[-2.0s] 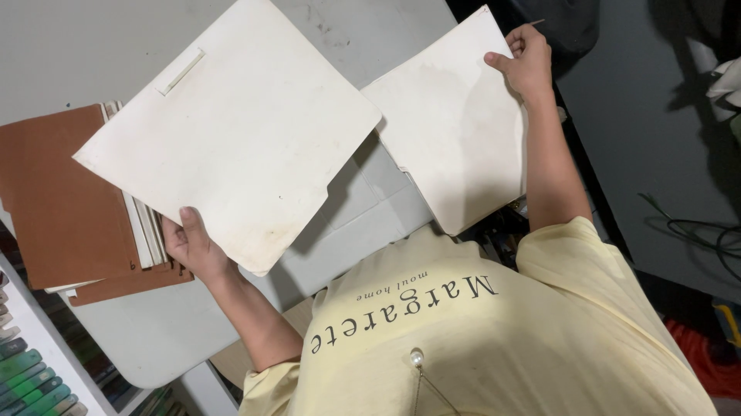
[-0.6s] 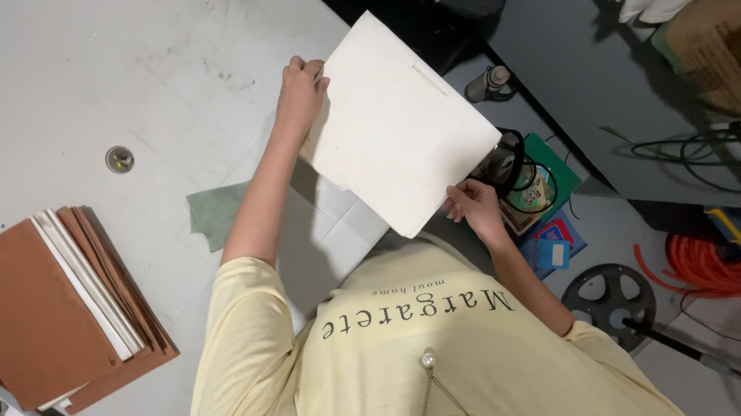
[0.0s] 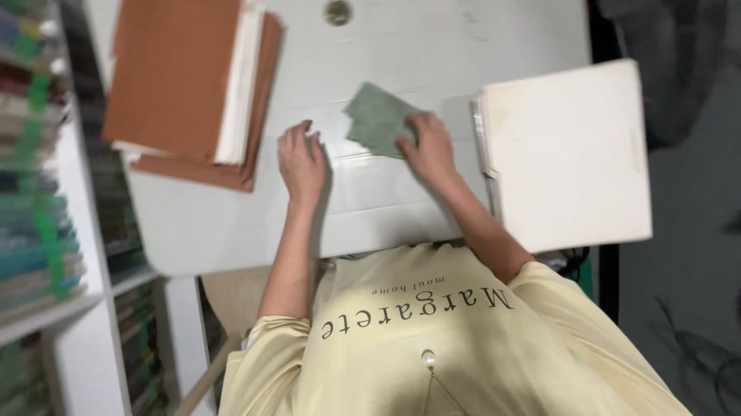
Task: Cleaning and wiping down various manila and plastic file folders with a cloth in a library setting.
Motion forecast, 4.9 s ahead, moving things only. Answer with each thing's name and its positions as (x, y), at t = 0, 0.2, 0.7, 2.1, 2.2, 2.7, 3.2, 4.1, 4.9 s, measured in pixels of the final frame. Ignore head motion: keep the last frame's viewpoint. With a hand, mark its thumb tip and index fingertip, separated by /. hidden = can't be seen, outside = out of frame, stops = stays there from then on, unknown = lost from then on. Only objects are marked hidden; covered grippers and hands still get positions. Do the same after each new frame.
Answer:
brown folder with metal fastener: (174, 72) (174, 72) (189, 75) (359, 156) (365, 163) (347, 166) (331, 159) (333, 186) (311, 143)
green cleaning cloth: (380, 119) (380, 123) (400, 127) (338, 213) (340, 188) (374, 184) (405, 154) (307, 187) (415, 31)
left hand: (316, 137)/(312, 122) (241, 131)/(220, 117) (220, 110)/(213, 99) (391, 234)/(395, 227) (398, 240)/(400, 235) (398, 228)/(399, 241) (409, 203)/(406, 201) (331, 252)/(334, 273) (307, 229)/(312, 229)
right hand: (398, 140)/(407, 121) (389, 121)/(404, 94) (412, 123)/(418, 121) (348, 237)/(317, 236) (341, 212)/(343, 206) (381, 202)/(359, 196) (385, 157)/(393, 149) (318, 199)/(310, 193) (447, 20)/(416, 25)

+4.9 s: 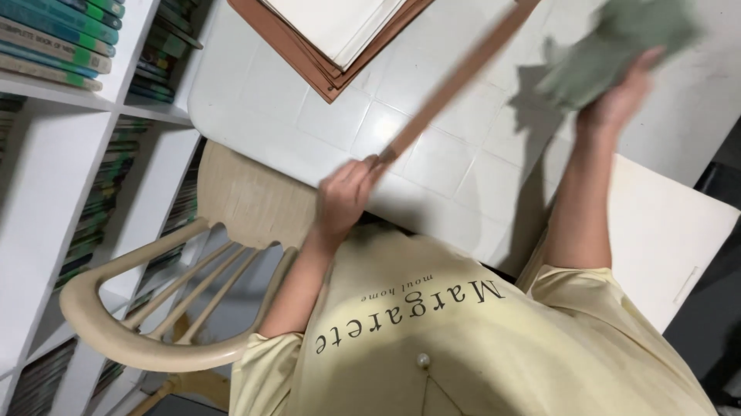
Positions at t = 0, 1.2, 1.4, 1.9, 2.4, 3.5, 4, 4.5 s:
brown folder with metal fastener: (452, 87) (428, 144) (429, 137) (470, 144) (465, 162) (475, 138) (480, 96) (391, 36)
green cleaning cloth: (619, 49) (480, 40) (497, 42) (621, 122) (510, 253) (434, 136) (529, 149) (659, 115)
left hand: (377, 163)/(379, 166) (367, 192)/(366, 193) (367, 188)/(367, 188) (427, 158)/(434, 150) (529, 122)/(523, 116) (408, 139)/(399, 89) (415, 106)/(420, 87) (316, 84)/(299, 61)
right hand: (655, 60)/(610, 43) (473, 57)/(477, 41) (482, 46)/(505, 19) (614, 134)/(621, 123) (523, 273)/(509, 259) (416, 158)/(431, 124) (511, 157)/(534, 131) (655, 113)/(671, 116)

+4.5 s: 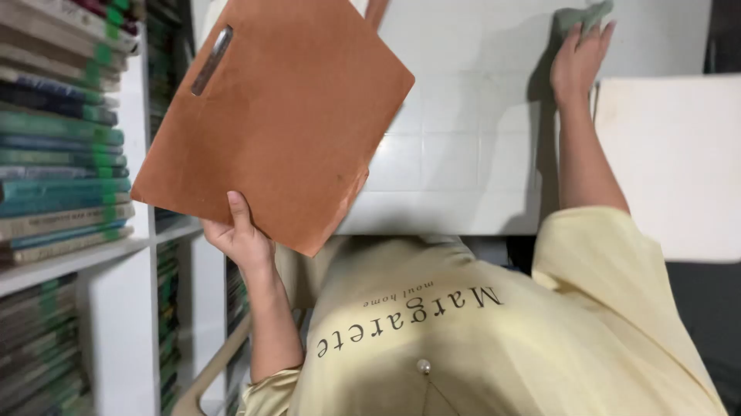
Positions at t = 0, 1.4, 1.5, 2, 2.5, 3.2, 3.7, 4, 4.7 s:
brown folder with metal fastener: (276, 116) (241, 115) (242, 107) (275, 84) (336, 59) (656, 179) (663, 214) (675, 217) (689, 218)
green cleaning cloth: (579, 23) (378, 82) (397, 8) outside (536, 12) (534, 34) stops
left hand: (234, 190)/(210, 180) (227, 212)/(198, 211) (226, 208)/(200, 207) (239, 179)/(209, 173) (269, 146)/(241, 132) (550, 76)/(554, 63) (585, 87)/(597, 83) (585, 91)/(598, 88) (594, 92)/(605, 88)
right hand: (573, 25)/(592, 17) (383, 104)/(357, 85) (409, 28)/(400, 13) outside/(475, 21) (530, 46)/(529, 9) (614, 232)/(617, 227) (569, 263)/(545, 271) (576, 265)/(554, 275) (602, 270)/(575, 281)

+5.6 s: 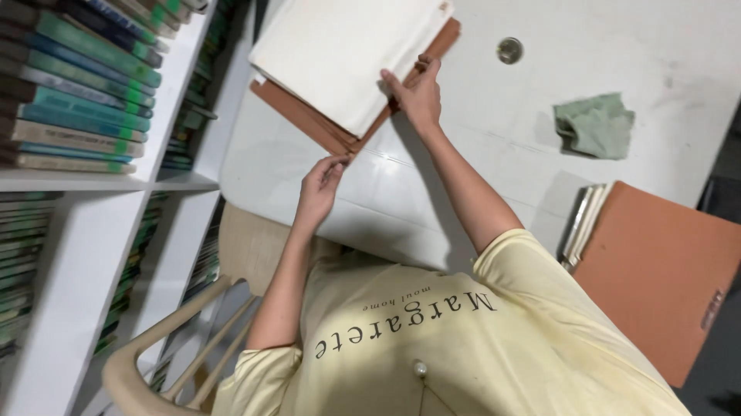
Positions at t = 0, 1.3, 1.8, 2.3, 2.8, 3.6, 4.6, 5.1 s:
green cleaning cloth: (594, 125) (594, 125) (594, 125) (594, 125) (531, 166) (443, 191) (499, 118) (645, 175)
glossy white plastic folder: (342, 52) (342, 52) (345, 44) (449, 149) (471, 162) (482, 171) (462, 177) (473, 177)
left hand: (341, 167)/(347, 160) (366, 122)/(359, 103) (366, 95)/(361, 97) (440, 233)/(443, 226) (443, 227)/(420, 192) (452, 250)/(396, 207) (517, 180)/(514, 157) (511, 150)/(527, 124)
right hand: (381, 72)/(424, 55) (403, 71)/(398, 70) (438, 147)/(434, 146) (584, 137)/(598, 123) (514, 187)/(525, 153) (446, 216)/(411, 203) (540, 108)/(513, 107) (690, 186)/(666, 161)

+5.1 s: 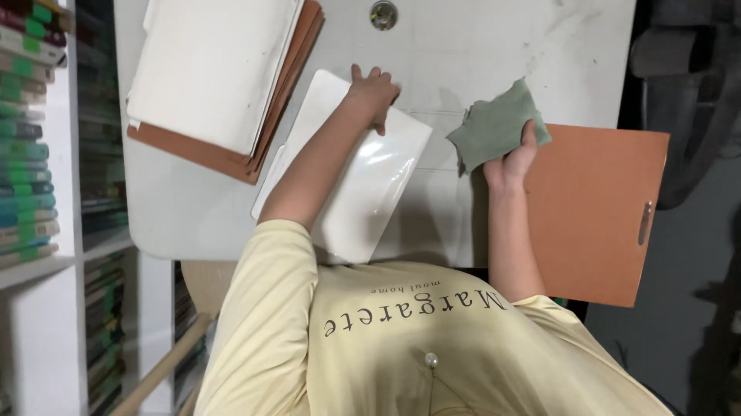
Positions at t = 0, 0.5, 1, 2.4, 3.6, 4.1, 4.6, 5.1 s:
green cleaning cloth: (496, 127) (420, 154) (490, 24) (554, 44) (396, 28) (444, 37) (459, 187) (459, 208)
glossy white plastic folder: (353, 171) (305, 132) (334, 148) (364, 139) (351, 159) (365, 159) (387, 153) (375, 150)
left hand: (378, 135)/(385, 104) (298, 112)/(284, 99) (287, 204)/(267, 196) (329, 206)/(325, 214) (320, 229)/(320, 233) (324, 234)/(337, 211) (409, 125)/(446, 91) (424, 133)/(444, 107)
right hand: (534, 127)/(512, 108) (397, 192)/(388, 160) (481, 35)/outside (554, 62)/(569, 24) (373, 31)/outside (451, 44)/(446, 64) (466, 188)/(473, 190) (476, 211)/(475, 214)

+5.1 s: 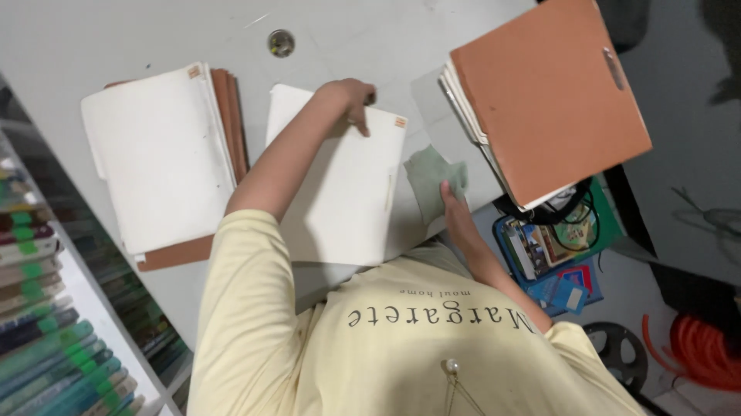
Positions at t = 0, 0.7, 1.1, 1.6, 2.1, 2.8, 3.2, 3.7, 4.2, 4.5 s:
green cleaning cloth: (433, 183) (497, 102) (290, 250) (313, 208) (349, 116) (369, 123) (384, 129) stops
glossy white plastic folder: (336, 179) (304, 152) (324, 195) (316, 218) (238, 262) (407, 163) (536, 139) (542, 126) (554, 122) (553, 122)
left hand: (365, 140)/(369, 108) (278, 120)/(251, 76) (301, 264)/(279, 253) (296, 276)/(279, 275) (226, 324)/(202, 320) (358, 267)/(360, 221) (475, 182)/(467, 183) (485, 176)/(473, 189) (498, 178)/(486, 196) (500, 178)/(486, 192)
right hand: (443, 179)/(452, 179) (516, 108)/(507, 92) (286, 276)/(264, 259) (318, 231)/(301, 214) (319, 122)/(341, 105) (468, 179)/(471, 149) (595, 159)/(605, 130) (592, 132)/(602, 111) (606, 127)/(617, 100) (606, 127)/(621, 102)

